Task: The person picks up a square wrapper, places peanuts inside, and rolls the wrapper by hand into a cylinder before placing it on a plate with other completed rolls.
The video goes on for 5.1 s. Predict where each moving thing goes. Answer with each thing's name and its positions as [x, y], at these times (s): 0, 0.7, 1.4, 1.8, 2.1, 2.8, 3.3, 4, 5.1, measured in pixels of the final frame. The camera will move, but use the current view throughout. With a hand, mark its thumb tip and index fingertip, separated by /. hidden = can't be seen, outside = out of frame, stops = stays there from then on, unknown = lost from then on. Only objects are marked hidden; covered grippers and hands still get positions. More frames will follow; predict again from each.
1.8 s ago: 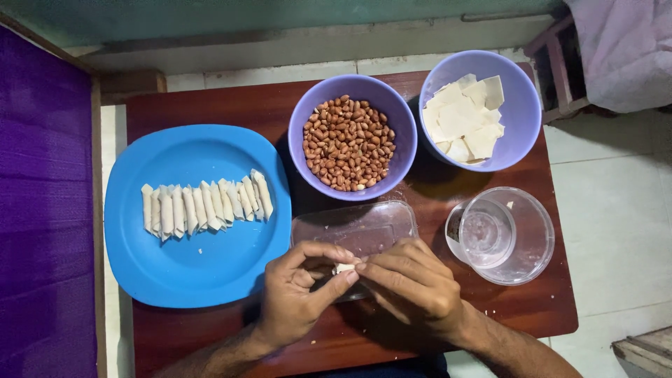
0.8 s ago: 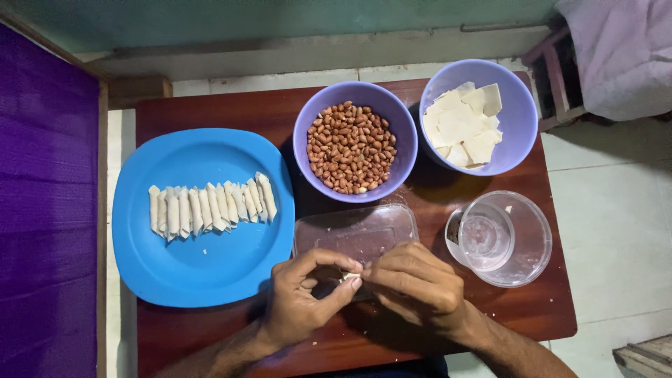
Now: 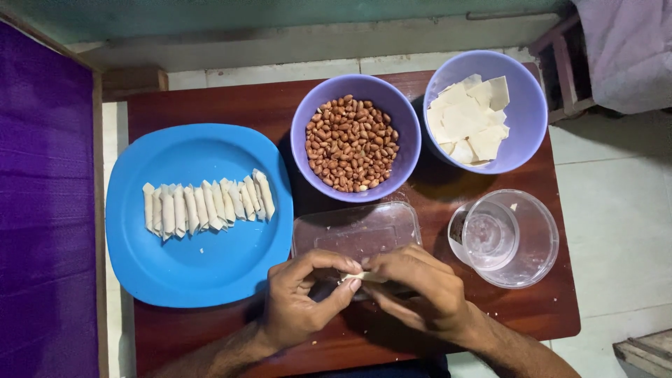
rolled peanut-filled wrapper: [359, 276] [362, 278] [376, 281] [374, 283] [372, 285] [373, 284] [369, 280] hidden [166, 211]
left hand: [358, 280]/[353, 269] [360, 282]/[353, 272] [362, 294]/[367, 288] [359, 285]/[362, 286] [357, 287]/[359, 285] [364, 288]/[360, 287] [358, 292]/[358, 287] [312, 333]/[317, 326] [164, 232]/[144, 218]
right hand: [366, 288]/[375, 269] [354, 300]/[363, 283] [372, 292]/[386, 267] [369, 297]/[376, 266] [366, 297]/[372, 267] [368, 297]/[376, 269] [369, 290]/[371, 271] [326, 320]/[327, 312] [180, 212]/[173, 198]

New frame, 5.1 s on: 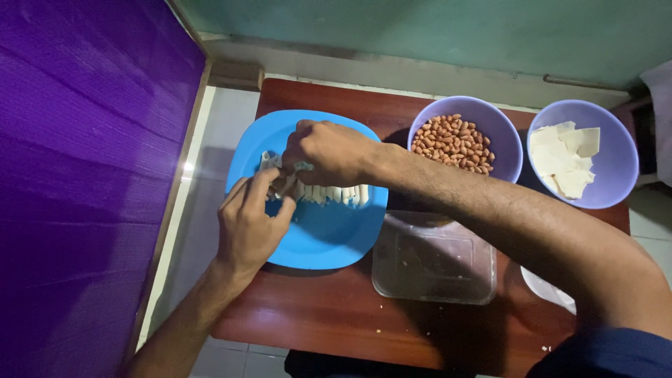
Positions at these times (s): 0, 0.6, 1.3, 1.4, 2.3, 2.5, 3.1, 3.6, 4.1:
left hand: [281, 192]/[276, 173] [295, 197]/[286, 186] [304, 197]/[283, 191] [307, 196]/[287, 190] [462, 199]/[483, 140] [462, 196]/[479, 138] [444, 182]/[455, 160] [503, 167]/[497, 153] [536, 153]/[538, 142]
right hand: [296, 179]/[291, 166] [296, 181]/[295, 172] [304, 163]/[302, 163] [311, 158]/[310, 158] [574, 173]/[557, 146] [561, 183]/[556, 149] [553, 163]/[540, 141] [603, 151]/[571, 129] [572, 186]/[546, 160]

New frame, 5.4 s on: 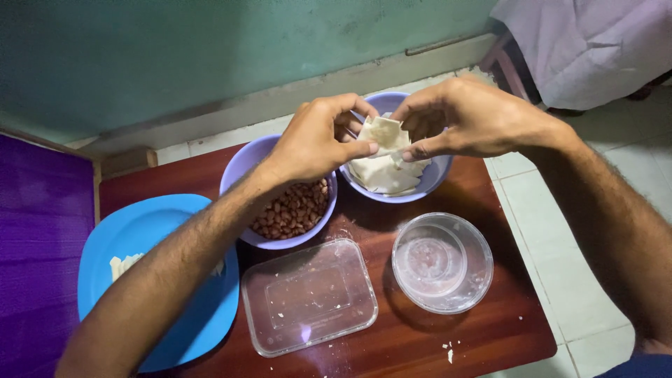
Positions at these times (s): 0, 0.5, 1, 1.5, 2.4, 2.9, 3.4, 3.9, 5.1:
square white pastry wrapper: [383, 135] [382, 138] [388, 137] [393, 141] hidden hidden hidden hidden [400, 128]
left hand: [380, 151]/[379, 126] [375, 143]/[369, 138] [375, 151]/[366, 143] [392, 148]/[386, 142] [363, 176]/[356, 160] [363, 166]/[357, 155] [360, 166]/[354, 155] [361, 162]/[356, 149] [370, 138]/[363, 135]
right hand: [409, 164]/[390, 135] [410, 140]/[396, 132] [407, 138]/[411, 134] [393, 129]/[395, 125] [403, 136]/[393, 122] [385, 144]/[378, 129] [386, 149]/[380, 134] [391, 144]/[388, 142] [420, 127]/[408, 119]

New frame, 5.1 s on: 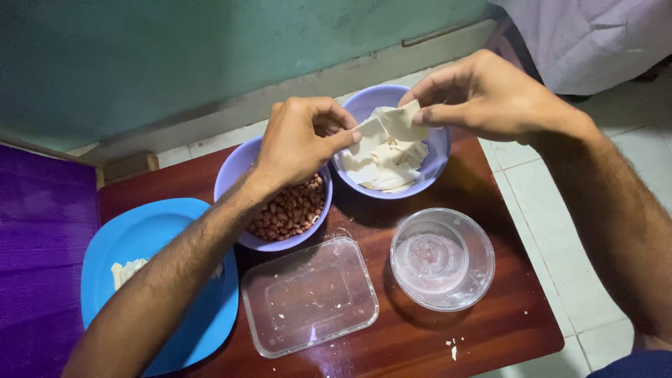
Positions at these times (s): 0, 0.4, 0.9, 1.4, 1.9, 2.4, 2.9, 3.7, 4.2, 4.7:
square white pastry wrapper: [393, 123] [398, 133] [388, 136] [379, 139] [371, 141] [382, 123] [392, 115] [392, 123] [385, 128] [384, 125]
left hand: [363, 135]/[356, 131] [385, 161]/[380, 133] [362, 142]/[348, 147] [356, 142]/[347, 127] [372, 151]/[364, 131] [378, 142]/[364, 140] [378, 142]/[370, 137] [384, 134]/[377, 117] [386, 137]/[377, 143] [379, 148]/[376, 132]
right hand: [414, 121]/[401, 114] [407, 117]/[399, 115] [402, 135]/[390, 113] [391, 181]/[389, 153] [388, 140]/[383, 133] [390, 124]/[383, 125] [398, 109]/[389, 93] [401, 109]/[396, 99] [406, 85]/[391, 89] [397, 113]/[393, 97]

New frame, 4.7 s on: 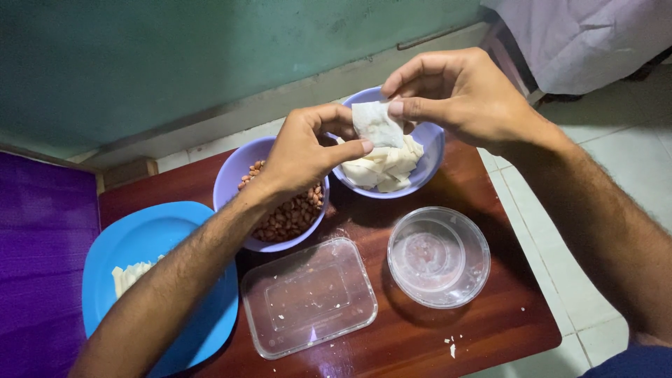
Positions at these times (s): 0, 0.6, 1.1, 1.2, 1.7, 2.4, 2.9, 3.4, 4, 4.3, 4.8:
square white pastry wrapper: [377, 125] [379, 120] [383, 140] [387, 140] [395, 130] [367, 137] [322, 175] [280, 276] [290, 312] [306, 302] [311, 296]
left hand: [373, 148]/[370, 133] [366, 142]/[350, 80] [369, 160]/[358, 91] [369, 166]/[359, 96] [378, 159]/[364, 138] [362, 148]/[357, 136] [287, 180]/[317, 186] [280, 280]/[292, 247] [285, 303]/[286, 274] [298, 333]/[294, 318] [302, 321]/[301, 298]
right hand: [389, 113]/[385, 98] [395, 105]/[386, 91] [389, 134]/[373, 95] [389, 132]/[374, 97] [396, 121]/[385, 91] [377, 163]/[361, 115] [338, 198]/[331, 175] [293, 348]/[279, 330] [312, 337]/[299, 323] [313, 322]/[311, 316] [327, 314]/[320, 305]

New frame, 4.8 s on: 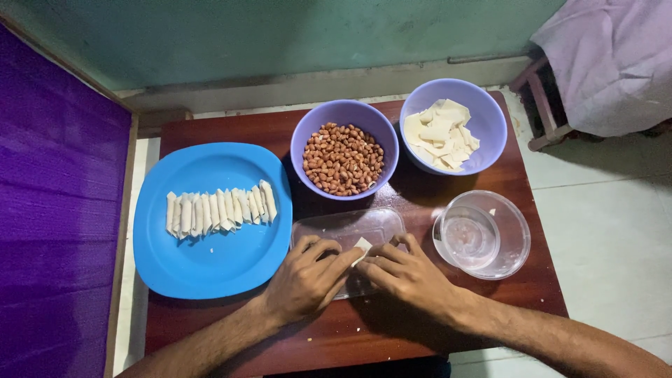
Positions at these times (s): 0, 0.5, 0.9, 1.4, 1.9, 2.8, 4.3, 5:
square white pastry wrapper: [360, 252] [359, 254] [358, 252] [356, 251] [358, 249] [361, 242] [358, 234] [363, 238]
left hand: [352, 271]/[359, 247] [352, 265]/[360, 242] [354, 267]/[350, 263] [354, 267]/[353, 261] [351, 260]/[343, 229] [352, 243]/[340, 213] [346, 234]/[337, 206] [355, 245]/[348, 213]
right hand: [368, 273]/[363, 264] [376, 270]/[364, 260] [375, 266]/[364, 259] [374, 267]/[364, 258] [363, 266]/[366, 254] [363, 253]/[355, 241] [373, 236]/[364, 239] [375, 232]/[376, 254]

